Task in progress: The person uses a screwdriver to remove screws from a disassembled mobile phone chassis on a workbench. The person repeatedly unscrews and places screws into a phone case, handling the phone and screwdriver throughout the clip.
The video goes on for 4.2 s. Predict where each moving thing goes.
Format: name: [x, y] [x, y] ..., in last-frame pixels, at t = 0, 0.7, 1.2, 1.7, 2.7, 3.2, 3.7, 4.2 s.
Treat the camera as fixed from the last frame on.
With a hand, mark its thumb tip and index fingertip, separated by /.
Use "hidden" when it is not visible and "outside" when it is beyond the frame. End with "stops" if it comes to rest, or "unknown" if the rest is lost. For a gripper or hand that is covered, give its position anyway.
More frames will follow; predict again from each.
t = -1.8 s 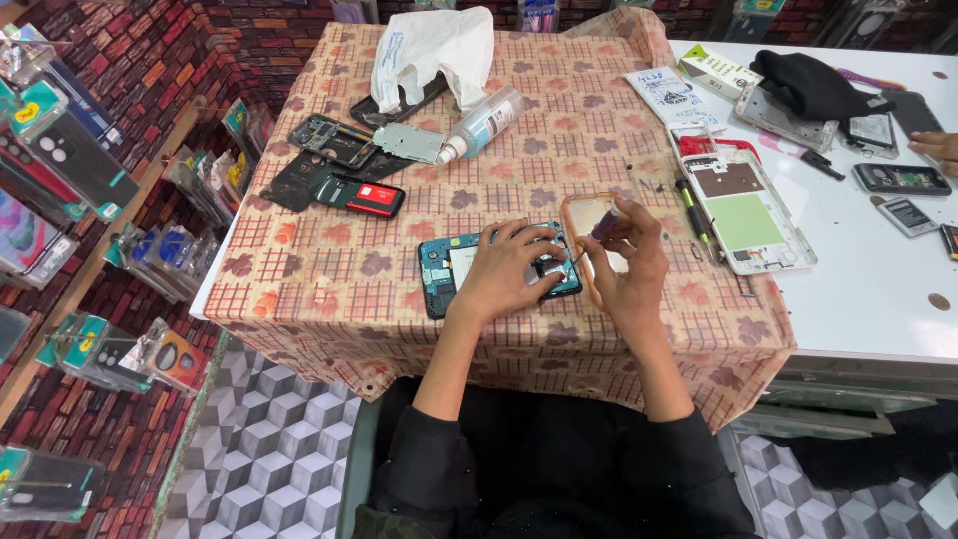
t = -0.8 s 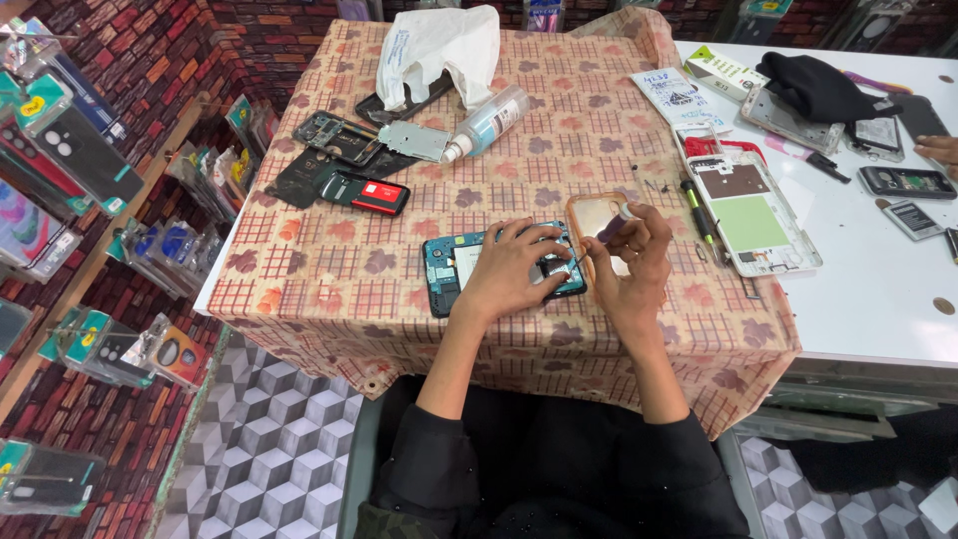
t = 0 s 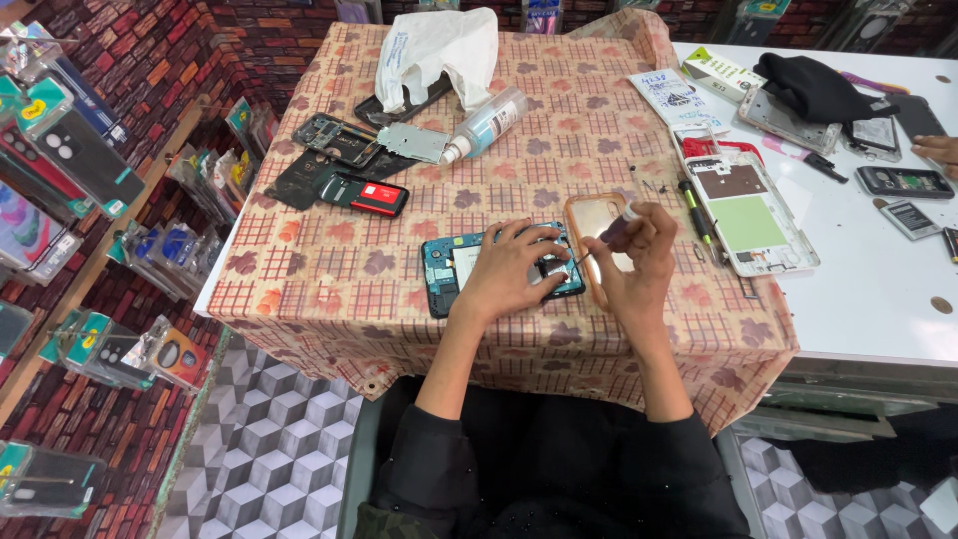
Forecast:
purple-handled screwdriver: [605, 240] [592, 239] [592, 237] [616, 237] [650, 248] [653, 248] [637, 230] [608, 187]
left hand: [563, 280]/[560, 260] [564, 281]/[560, 258] [561, 281]/[559, 261] [563, 281]/[559, 262] [564, 279]/[555, 241] [566, 283]/[548, 243] [567, 287]/[549, 243] [565, 278]/[557, 242]
right hand: [589, 236]/[637, 203] [575, 243]/[618, 198] [585, 251]/[617, 201] [604, 242]/[645, 201] [642, 253]/[684, 209] [644, 253]/[689, 210] [629, 235]/[680, 193] [592, 191]/[640, 147]

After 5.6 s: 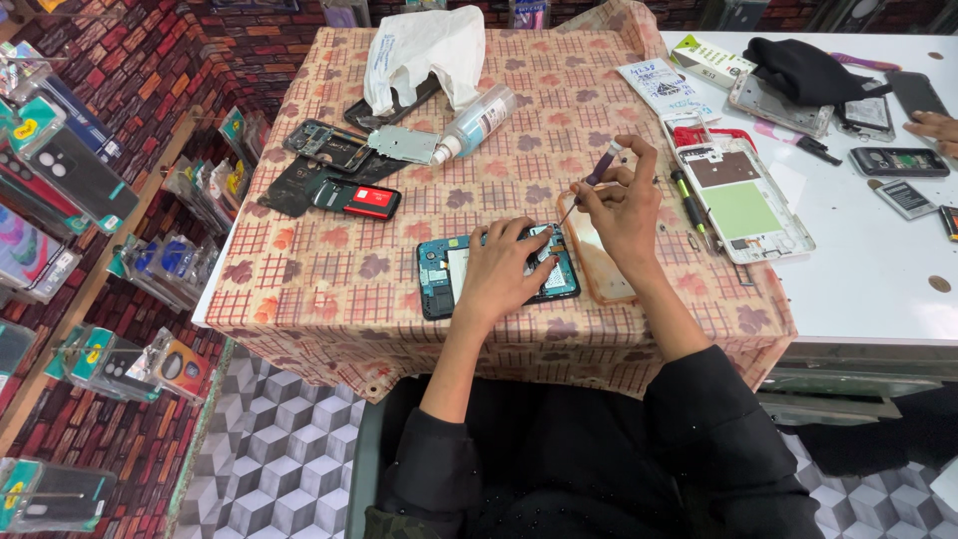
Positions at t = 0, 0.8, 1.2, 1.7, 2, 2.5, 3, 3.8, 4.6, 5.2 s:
purple-handled screwdriver: [593, 181] [594, 180] [595, 181] [595, 181] [593, 179] [590, 181] [578, 184] [575, 189] [622, 169] [643, 225]
right hand: [581, 183]/[619, 141] [581, 184]/[622, 141] [583, 183]/[624, 141] [583, 183]/[624, 141] [581, 183]/[619, 141] [580, 185]/[617, 142] [573, 193]/[597, 149] [560, 201]/[594, 154] [613, 175]/[667, 138] [631, 231]/[683, 185]

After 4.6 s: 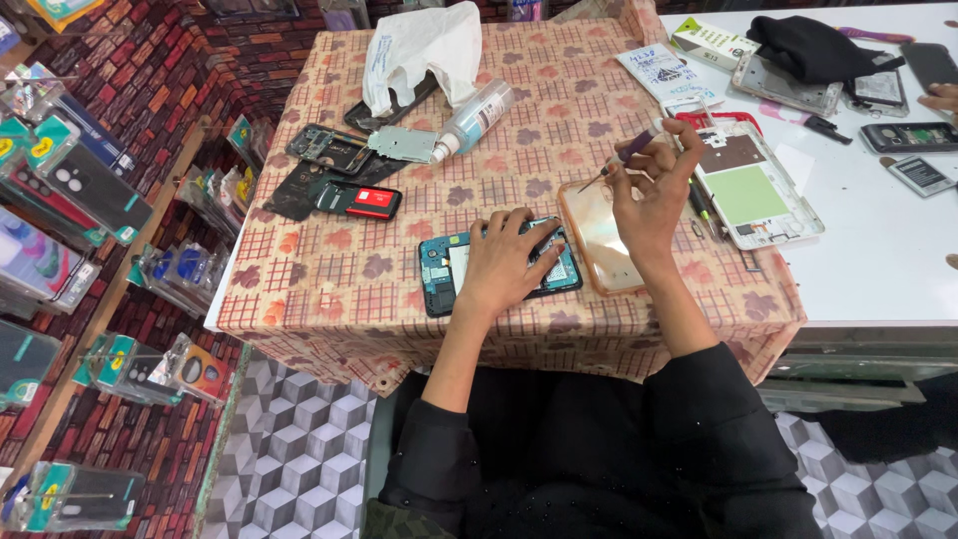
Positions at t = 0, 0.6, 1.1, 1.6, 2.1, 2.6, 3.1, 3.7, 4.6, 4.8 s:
purple-handled screwdriver: [621, 157] [645, 213] [657, 233] [653, 228] [651, 226] [654, 226] [648, 233] [645, 235] [596, 189] [595, 190]
right hand: [613, 164]/[666, 122] [633, 219]/[684, 170] [645, 239]/[696, 194] [643, 235]/[699, 195] [641, 235]/[698, 193] [642, 232]/[704, 190] [639, 238]/[693, 198] [634, 240]/[687, 198] [584, 194]/[627, 149] [584, 195]/[627, 149]

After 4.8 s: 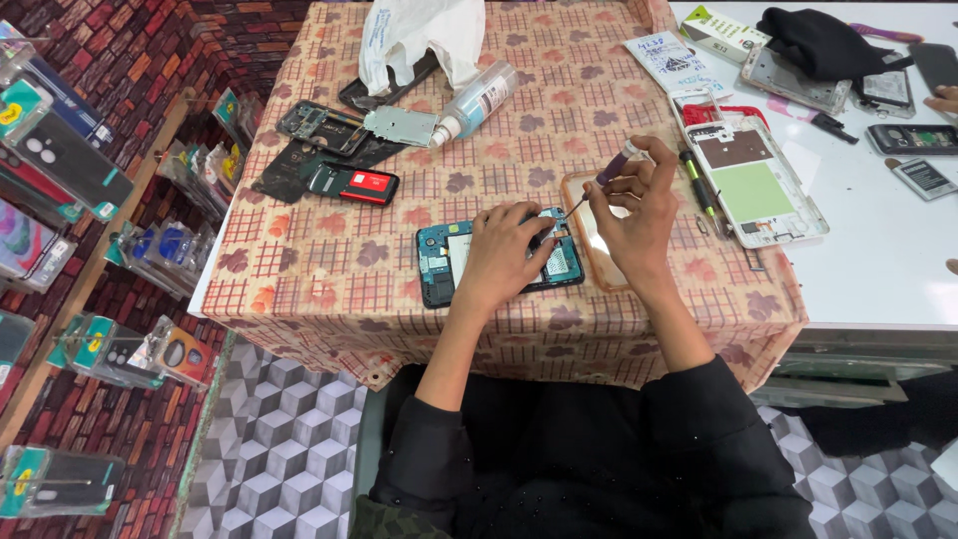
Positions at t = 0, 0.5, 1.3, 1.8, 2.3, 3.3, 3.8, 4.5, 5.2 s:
purple-handled screwdriver: [602, 180] [601, 179] [601, 180] [585, 183] [588, 175] [584, 175] [581, 174] [583, 177] [579, 186]
right hand: [589, 185]/[637, 138] [588, 186]/[634, 140] [589, 185]/[635, 139] [581, 195]/[605, 146] [575, 181]/[609, 136] [579, 189]/[599, 143] [576, 194]/[595, 138] [576, 191]/[599, 143] [575, 197]/[593, 155]

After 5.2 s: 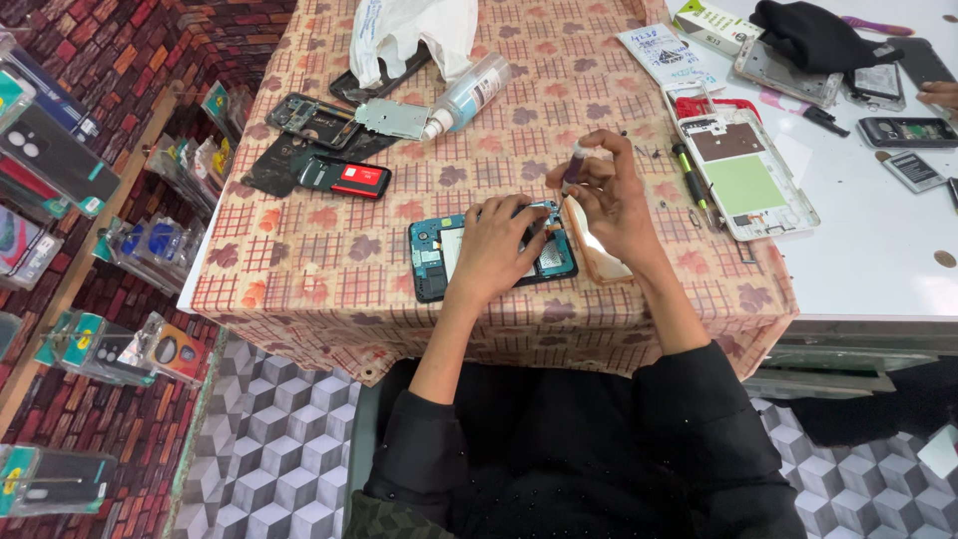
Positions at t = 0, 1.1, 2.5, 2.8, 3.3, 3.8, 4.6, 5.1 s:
purple-handled screwdriver: [570, 178] [585, 172] [666, 191] [665, 223] [660, 226] [663, 217] [550, 239] [550, 239]
opened teal smartphone chassis: [493, 252] [492, 252] [497, 225] [501, 231] [500, 235] [516, 235] stops
left hand: [542, 236]/[543, 213] [561, 282]/[548, 208] [511, 253]/[466, 204] [485, 291]/[472, 252] [470, 296]/[459, 280] [488, 309]/[479, 303] [500, 313]/[498, 294] [502, 315]/[500, 293]
right hand: [567, 190]/[585, 147] [562, 172]/[613, 139] [652, 191]/[705, 155] [656, 222]/[706, 185] [649, 225]/[693, 186] [651, 216]/[712, 178] [538, 243]/[577, 188] [539, 241]/[578, 188]

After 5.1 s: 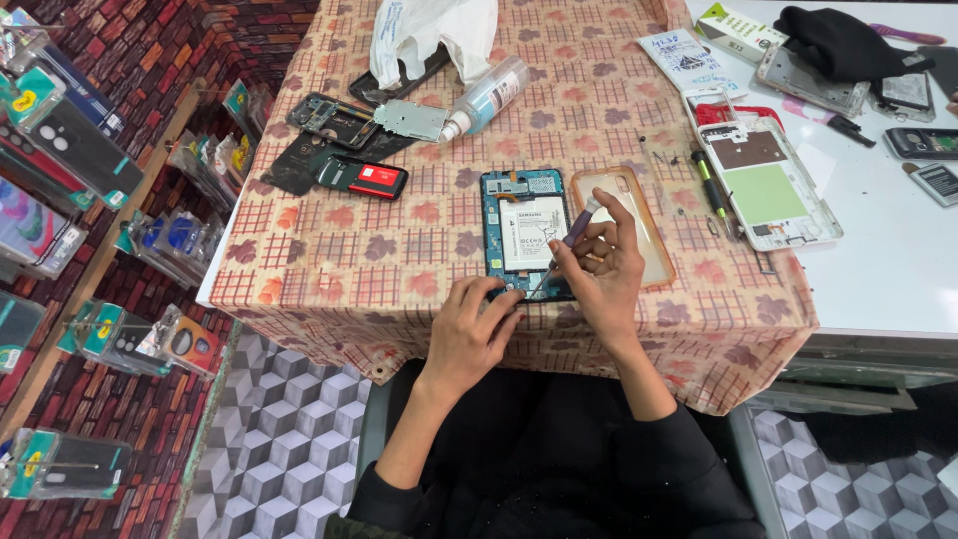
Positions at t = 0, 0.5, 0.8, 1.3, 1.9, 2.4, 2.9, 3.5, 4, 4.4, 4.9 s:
purple-handled screwdriver: [567, 243] [568, 241] [569, 241] [572, 243] [573, 246] [543, 262] [545, 257] [537, 258] [549, 251] [539, 261] [666, 222]
right hand: [556, 244]/[596, 191] [557, 242]/[598, 192] [557, 244]/[599, 192] [559, 246]/[604, 195] [559, 249]/[604, 200] [545, 278]/[551, 228] [531, 264]/[562, 211] [534, 270]/[552, 221] [541, 268]/[569, 215] [537, 280]/[557, 228] [649, 232]/[730, 189]

